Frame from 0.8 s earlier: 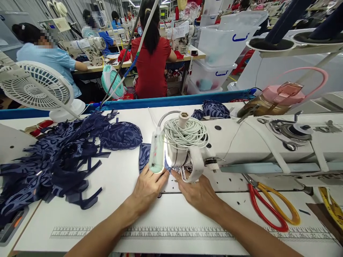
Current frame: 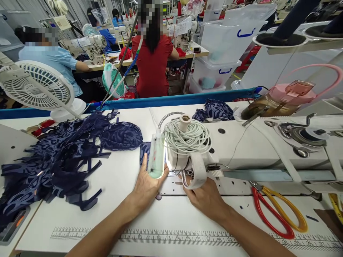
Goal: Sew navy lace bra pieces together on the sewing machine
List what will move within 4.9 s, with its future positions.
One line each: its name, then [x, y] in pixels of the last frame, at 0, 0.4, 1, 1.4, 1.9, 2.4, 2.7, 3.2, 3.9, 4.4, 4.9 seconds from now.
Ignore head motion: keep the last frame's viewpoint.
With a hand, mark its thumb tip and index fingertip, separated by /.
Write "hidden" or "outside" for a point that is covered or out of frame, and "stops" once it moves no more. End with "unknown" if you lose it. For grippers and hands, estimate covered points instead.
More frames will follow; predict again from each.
navy lace bra cup piece: [146, 153] [146, 153] [146, 155] [146, 155] [146, 154] [144, 154] [145, 159] [142, 160] [148, 211] [139, 214] outside
left hand: [156, 176]/[169, 173] [155, 176]/[168, 171] [154, 177]/[169, 174] [152, 182]/[170, 173] [152, 182]/[169, 174] [157, 169]/[163, 166] [156, 169]/[161, 170] [154, 171]/[158, 174] [146, 203]/[143, 206] [138, 206]/[140, 209] [96, 221]/[101, 226]
right hand: [187, 181]/[184, 183] [191, 181]/[189, 186] [198, 175]/[191, 179] [197, 177]/[192, 182] [198, 177]/[192, 182] [194, 176]/[190, 180] [192, 176]/[187, 177] [191, 177]/[189, 181] [148, 214]/[149, 212] [144, 207]/[146, 214] [139, 150]/[129, 146]

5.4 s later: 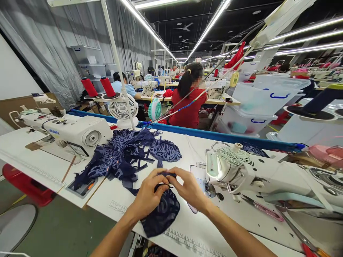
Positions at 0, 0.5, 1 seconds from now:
navy lace bra cup piece: [161, 213] [187, 240] [196, 245]
navy lace bra cup piece: [168, 194] [196, 227] [200, 235]
left hand: [166, 186]/[169, 190] [192, 201]/[191, 205] [196, 202]/[191, 209]
right hand: [169, 175]/[168, 177] [195, 202]/[193, 206] [199, 204]/[196, 210]

